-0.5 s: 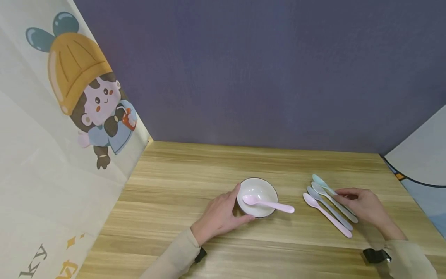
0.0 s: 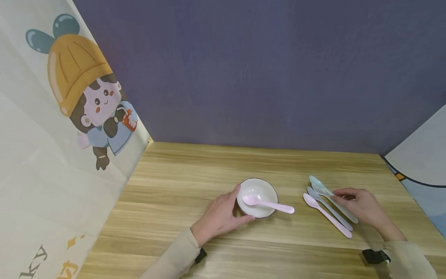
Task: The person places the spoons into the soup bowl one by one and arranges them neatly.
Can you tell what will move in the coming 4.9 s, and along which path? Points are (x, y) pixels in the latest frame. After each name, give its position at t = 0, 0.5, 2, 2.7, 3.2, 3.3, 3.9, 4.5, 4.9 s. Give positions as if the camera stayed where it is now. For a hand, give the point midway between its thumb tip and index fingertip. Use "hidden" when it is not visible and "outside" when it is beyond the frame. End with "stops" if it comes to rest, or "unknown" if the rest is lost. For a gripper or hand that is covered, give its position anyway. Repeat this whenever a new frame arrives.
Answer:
mint green plastic spoon: (328, 191) (325, 193) (318, 201) (312, 194) (309, 194) (308, 194) (304, 194) (298, 199) (291, 196)
right hand: (337, 196) (334, 198) (326, 209) (319, 200) (317, 199) (316, 199) (311, 200) (305, 206) (299, 202)

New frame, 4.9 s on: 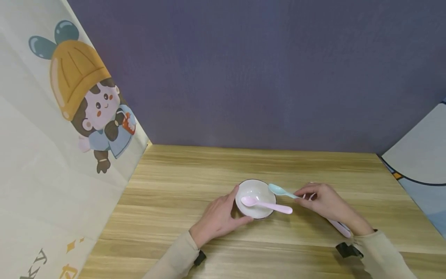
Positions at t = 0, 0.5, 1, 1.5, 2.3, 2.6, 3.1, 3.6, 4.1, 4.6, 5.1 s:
mint green plastic spoon: (291, 195) (287, 192) (284, 192) (281, 192) (277, 192) (274, 194) (270, 196) (268, 197) stops
right hand: (298, 200) (294, 197) (291, 197) (288, 197) (283, 198) (280, 199) (276, 200) (273, 201) stops

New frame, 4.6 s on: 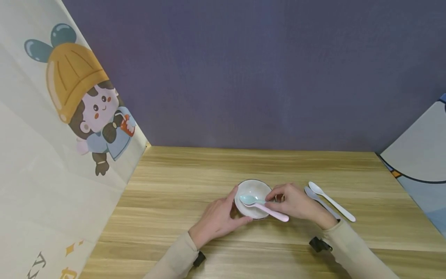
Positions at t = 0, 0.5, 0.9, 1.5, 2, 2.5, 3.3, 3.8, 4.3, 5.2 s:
right hand: (267, 206) (269, 205) (270, 203) (280, 199) (287, 198) (293, 196) (301, 204) (307, 203) (314, 198) (327, 193)

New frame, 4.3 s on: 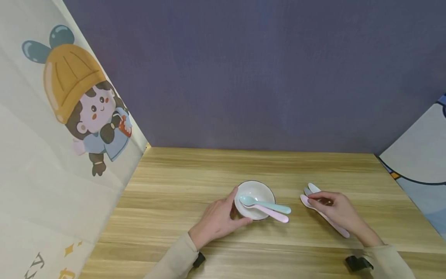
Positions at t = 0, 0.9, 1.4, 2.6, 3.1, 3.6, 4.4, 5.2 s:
white plastic spoon: (314, 188) (314, 188) (314, 188) (330, 202) (330, 202) (326, 208) (325, 207) (321, 220)
left hand: (246, 203) (246, 203) (246, 204) (246, 203) (246, 204) (243, 207) (243, 207) (242, 213)
right hand: (312, 202) (325, 197) (332, 199) (334, 204) (334, 204) (334, 209) (333, 209) (334, 218)

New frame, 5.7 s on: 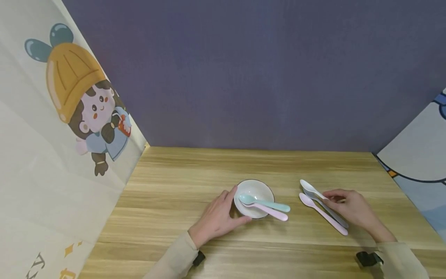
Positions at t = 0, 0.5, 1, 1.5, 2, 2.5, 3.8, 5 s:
white plastic spoon: (321, 196) (316, 190) (312, 183) (309, 184) (307, 184) (305, 184) (300, 185) (297, 183)
left hand: (246, 202) (246, 198) (247, 193) (247, 193) (247, 193) (247, 193) (248, 192) (250, 191)
right hand: (326, 200) (322, 194) (317, 187) (314, 188) (312, 188) (309, 188) (305, 189) (303, 187)

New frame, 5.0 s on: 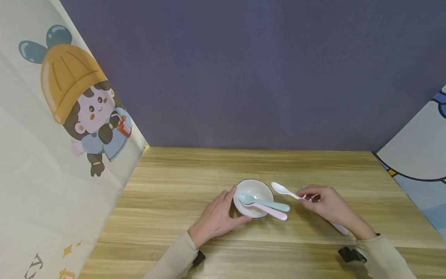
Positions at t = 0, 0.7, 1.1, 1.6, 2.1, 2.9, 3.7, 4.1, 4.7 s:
white plastic spoon: (295, 195) (291, 195) (288, 195) (284, 203) (279, 203) (274, 203) (270, 202) (268, 202) (265, 204)
right hand: (301, 200) (297, 200) (295, 200) (290, 209) (285, 209) (279, 209) (274, 207) (273, 206) (270, 209)

